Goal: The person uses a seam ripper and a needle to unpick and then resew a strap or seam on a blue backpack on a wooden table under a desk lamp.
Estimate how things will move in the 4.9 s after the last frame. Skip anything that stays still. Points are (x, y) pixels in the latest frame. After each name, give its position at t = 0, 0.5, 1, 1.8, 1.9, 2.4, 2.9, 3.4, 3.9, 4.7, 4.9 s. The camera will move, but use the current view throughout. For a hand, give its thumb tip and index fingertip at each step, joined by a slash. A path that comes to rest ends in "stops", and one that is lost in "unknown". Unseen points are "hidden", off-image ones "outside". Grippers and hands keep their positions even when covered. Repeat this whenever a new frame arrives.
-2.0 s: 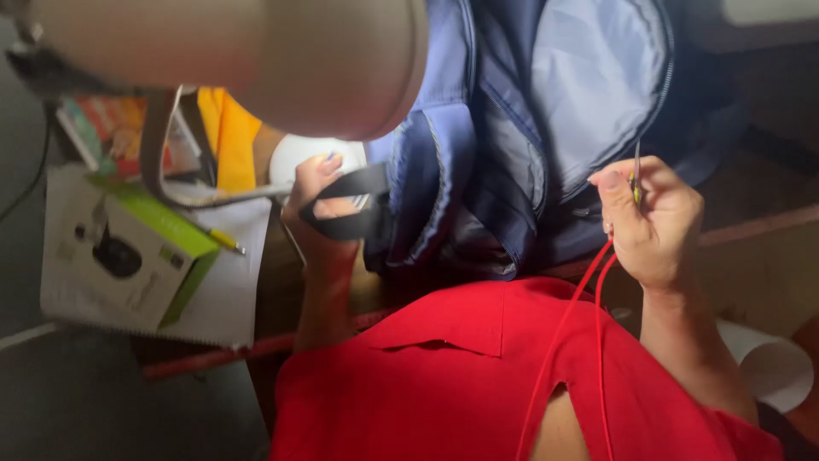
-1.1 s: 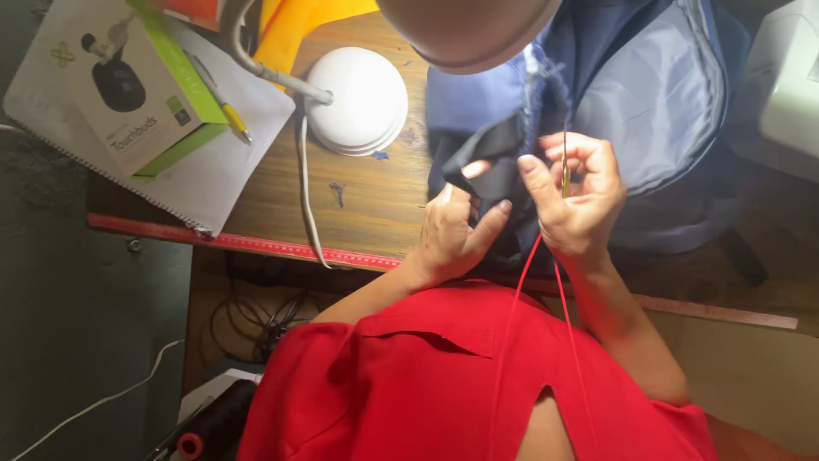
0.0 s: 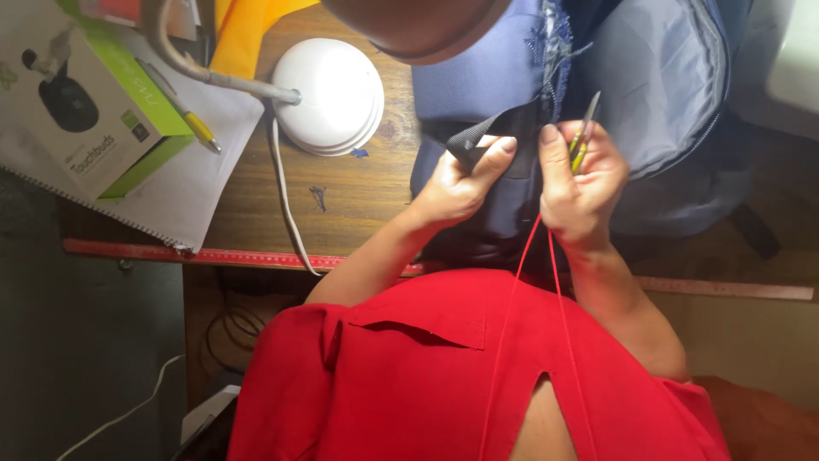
navy blue backpack: (569, 128) (605, 144) (644, 153) (638, 149) (639, 150) (642, 158) (631, 156) stops
yellow thread snips on a red cord: (582, 138) (601, 212) (588, 231) (611, 239) (627, 225) (637, 240) (631, 246) (630, 247) (625, 250) (622, 254) (624, 259)
left hand: (512, 148)/(519, 154) (536, 183)/(539, 185) (529, 171)/(523, 188) (597, 203)/(583, 208) (606, 193)/(588, 202) (627, 197)/(591, 188) (625, 194)/(585, 193) (623, 198)/(580, 193) (618, 203)/(577, 196) (615, 211)/(577, 206) (627, 197)/(584, 206)
right hand: (552, 128)/(551, 139) (591, 189)/(593, 191) (573, 204)/(595, 191) (601, 216)/(614, 209) (620, 206)/(628, 204) (641, 247)/(611, 245) (644, 228)/(611, 248) (641, 223)/(605, 238) (631, 222)/(609, 251) (632, 226)/(609, 256) (640, 233)/(604, 253)

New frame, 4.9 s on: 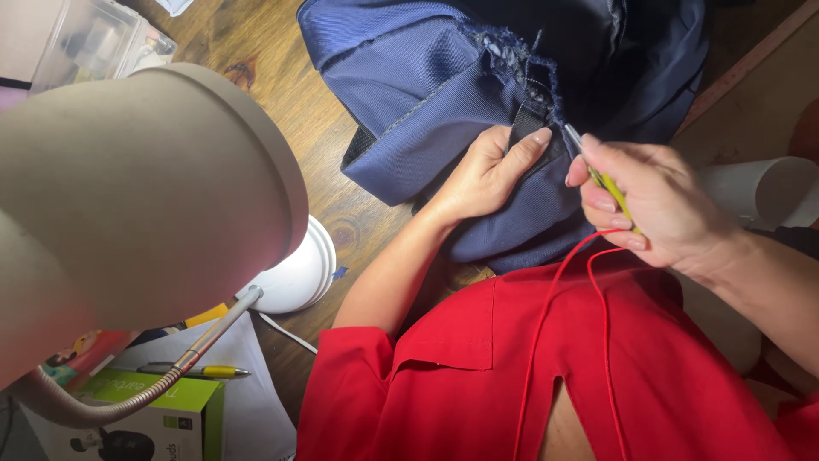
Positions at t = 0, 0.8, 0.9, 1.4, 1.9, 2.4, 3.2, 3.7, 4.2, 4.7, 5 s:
navy blue backpack: (514, 102) (507, 107) (504, 105) (503, 104) (499, 104) (500, 107) (504, 107) (505, 107) (496, 106) (499, 98) (497, 94)
yellow thread snips on a red cord: (599, 173) (595, 179) (586, 171) (582, 181) (584, 180) (585, 181) (592, 182) (616, 128) (575, 144) (558, 123) (561, 126)
left hand: (545, 134)/(519, 170) (546, 146)/(509, 175) (542, 144)/(514, 177) (549, 149)/(549, 178) (544, 155)/(549, 180) (545, 163)/(547, 187) (555, 162)/(515, 182) (543, 158)/(500, 188) (513, 168)/(475, 176) (506, 129)/(489, 140) (505, 128)/(489, 135)
right hand: (589, 141)/(578, 183) (581, 146)/(579, 187) (571, 141)/(568, 180) (575, 150)/(564, 190) (573, 148)/(565, 192) (577, 148)/(574, 197) (574, 144)/(583, 194) (570, 131)/(575, 111) (532, 144)/(559, 121) (532, 126)/(543, 131) (538, 117)/(548, 130)

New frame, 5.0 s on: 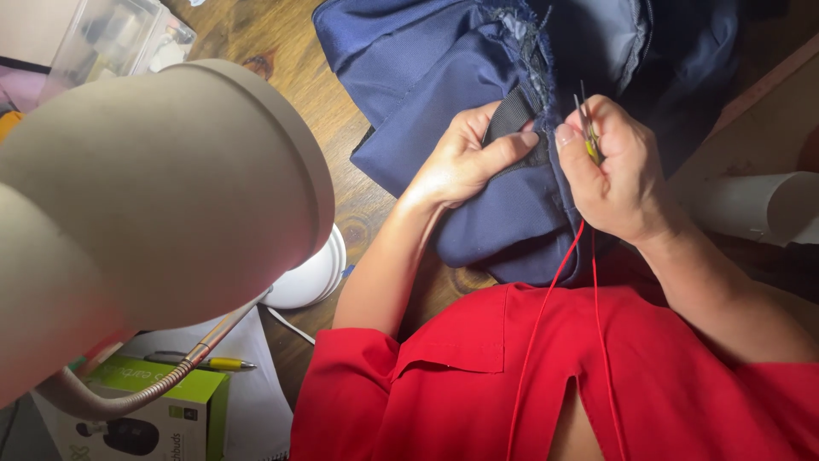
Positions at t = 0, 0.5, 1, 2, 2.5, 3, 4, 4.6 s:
yellow thread snips on a red cord: (590, 138) (644, 134) (606, 197) (610, 187) (609, 182) (614, 184) (631, 107) (609, 182)
left hand: (534, 138)/(517, 143) (549, 137)/(526, 151) (556, 140)/(534, 157) (558, 144)/(538, 160) (555, 145)/(543, 161) (557, 146)/(536, 162) (553, 144)/(542, 156) (559, 148)/(548, 163)
right hand: (568, 128)/(577, 141) (640, 139)/(608, 177) (598, 163)/(582, 212) (597, 159)/(597, 199) (591, 149)/(598, 195) (601, 152)/(595, 197) (588, 112)/(605, 144) (618, 153)/(591, 193)

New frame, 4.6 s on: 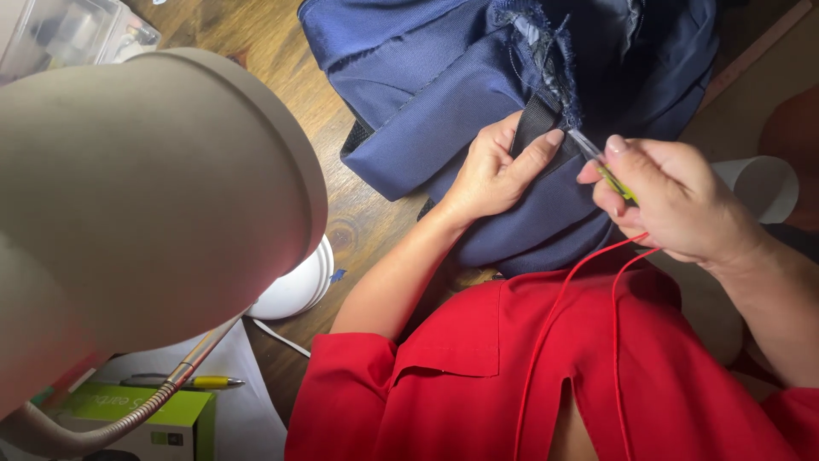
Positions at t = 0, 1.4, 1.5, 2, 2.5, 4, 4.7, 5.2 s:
navy blue backpack: (514, 100) (523, 94) (526, 93) (527, 83) (527, 87) (525, 86) (528, 94) (529, 98)
yellow thread snips on a red cord: (604, 170) (613, 176) (638, 163) (610, 100) (601, 120) (667, 94) (621, 99) (583, 165)
left hand: (556, 137)/(544, 153) (550, 129)/(515, 165) (547, 130)/(511, 166) (524, 128)/(459, 146) (521, 119)/(490, 138) (512, 120)/(497, 128) (507, 145)/(480, 150) (512, 126)/(492, 140)
right hand: (612, 140)/(585, 182) (620, 164)/(605, 181) (606, 168)/(628, 140) (584, 96)/(585, 119) (580, 109)/(583, 123) (610, 102)/(642, 71) (590, 118)/(632, 92) (558, 169)/(532, 168)

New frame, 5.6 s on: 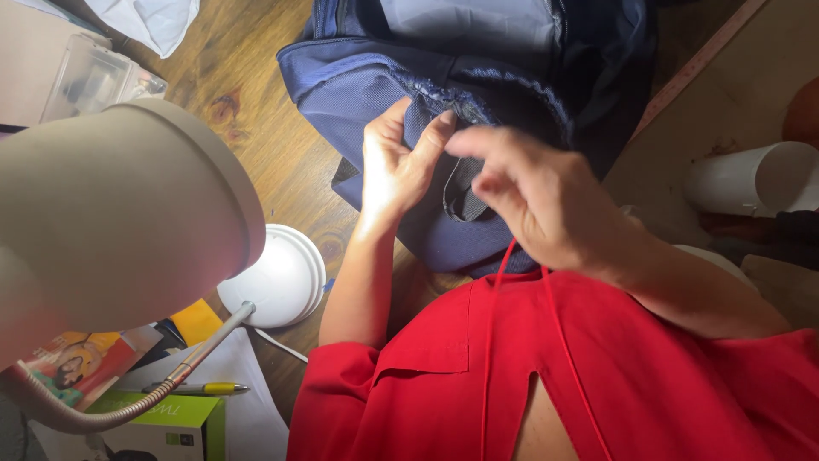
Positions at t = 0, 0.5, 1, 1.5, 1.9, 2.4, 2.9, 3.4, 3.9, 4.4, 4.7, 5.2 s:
navy blue backpack: (467, 109) (463, 104) (460, 100) (459, 106) (450, 112) (456, 102) (460, 108) (461, 114) (453, 117) stops
yellow thread snips on a red cord: (502, 151) (489, 135) (488, 129) (516, 141) (498, 136) (502, 132) (510, 142) (525, 143) (516, 147) (511, 134) (499, 146) (496, 141)
left hand: (446, 115)/(439, 136) (449, 117)/(431, 148) (452, 126)/(435, 144) (454, 115)/(439, 138) (440, 126)/(441, 130) (439, 108)/(422, 138) (453, 127)/(448, 130) (454, 125)/(449, 129) (458, 127)/(446, 135) (458, 130)/(443, 143) (456, 130)/(450, 135) (453, 130)/(441, 135)
right hand: (476, 183)/(454, 146) (474, 119)/(478, 121) (482, 116)/(477, 122) (514, 164)/(496, 151) (503, 139)/(511, 143) (513, 136)/(518, 139) (518, 144)/(524, 146) (535, 131)/(515, 165) (511, 128)/(515, 176) (508, 120)/(521, 165) (487, 122)/(501, 165) (492, 127)/(510, 172)

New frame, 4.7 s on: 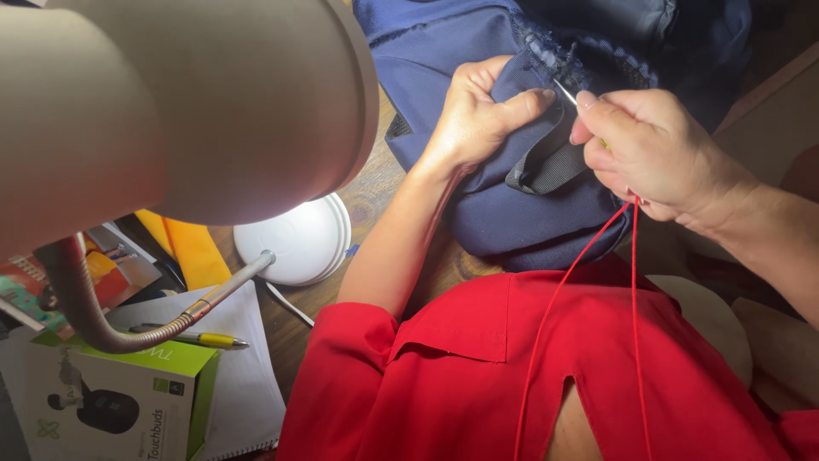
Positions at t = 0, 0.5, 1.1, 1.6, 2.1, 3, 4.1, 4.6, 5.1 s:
yellow thread snips on a red cord: (589, 122) (586, 116) (579, 110) (577, 113) (590, 82) (583, 94) (569, 97) (611, 74) (687, 60)
left hand: (551, 95)/(542, 100) (547, 96)/(532, 99) (551, 94)/(536, 101) (549, 100)/(543, 102) (542, 91)/(539, 97) (540, 86)/(542, 90) (536, 55)/(505, 103) (544, 84)/(531, 101) (547, 86)/(533, 98)
right hand: (583, 93)/(585, 142) (586, 101)/(594, 151) (579, 97)/(584, 149) (578, 96)/(582, 148) (544, 100)/(589, 62) (581, 79)/(584, 86) (537, 87)/(561, 66) (570, 65)/(576, 76) (612, 60)/(606, 86)

